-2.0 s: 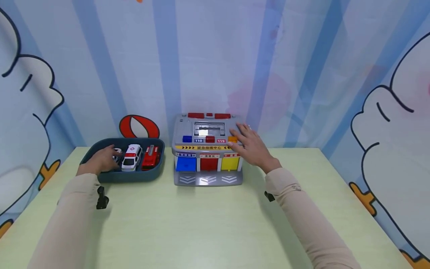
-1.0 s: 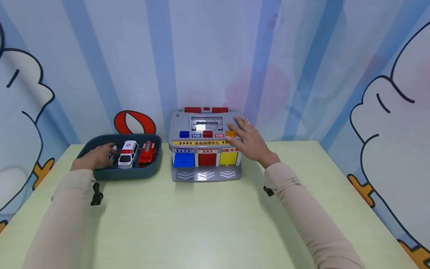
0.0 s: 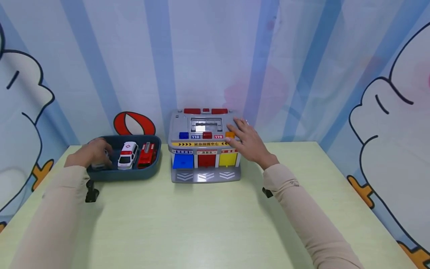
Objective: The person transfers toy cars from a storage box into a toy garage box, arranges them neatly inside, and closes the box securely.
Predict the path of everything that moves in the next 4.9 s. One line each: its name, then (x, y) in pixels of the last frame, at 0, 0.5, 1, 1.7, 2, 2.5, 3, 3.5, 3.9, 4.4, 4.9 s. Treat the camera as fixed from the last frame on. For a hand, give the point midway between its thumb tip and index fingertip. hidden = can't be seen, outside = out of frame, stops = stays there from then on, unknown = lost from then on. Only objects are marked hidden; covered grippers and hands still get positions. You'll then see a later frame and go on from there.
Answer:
white toy police car: (102, 158) (99, 157) (113, 161) (145, 170) (160, 181) (176, 187) (184, 183) stops
left hand: (119, 158) (118, 154) (132, 159) (159, 178) (171, 186) (186, 192) (193, 186) (194, 184) (191, 184) stops

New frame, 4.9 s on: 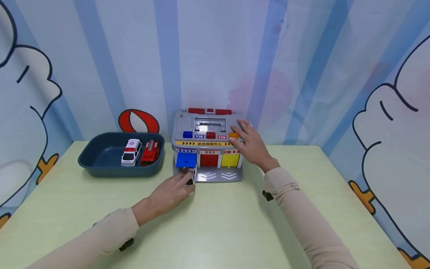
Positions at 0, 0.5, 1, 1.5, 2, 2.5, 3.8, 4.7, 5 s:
white toy police car: (188, 180) (187, 179) (187, 177) (187, 176) (187, 176) (186, 176) (189, 171) (189, 169) hidden
left hand: (191, 185) (191, 183) (190, 181) (192, 189) (189, 196) (189, 196) (195, 184) (191, 180) (191, 178)

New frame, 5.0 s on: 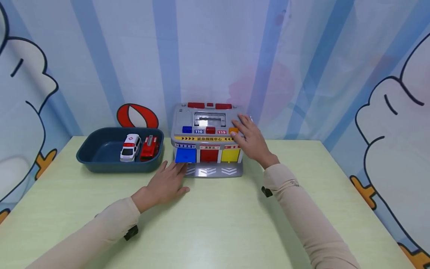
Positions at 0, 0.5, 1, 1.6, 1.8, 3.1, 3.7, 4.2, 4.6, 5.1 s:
left hand: (191, 174) (192, 176) (191, 178) (192, 177) (194, 179) (200, 178) (196, 182) (195, 180) stops

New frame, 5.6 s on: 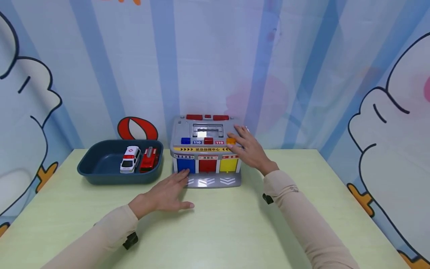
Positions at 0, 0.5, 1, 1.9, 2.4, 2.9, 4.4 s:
left hand: (194, 186) (193, 185) (194, 184) (193, 186) (193, 187) (192, 188) (183, 167)

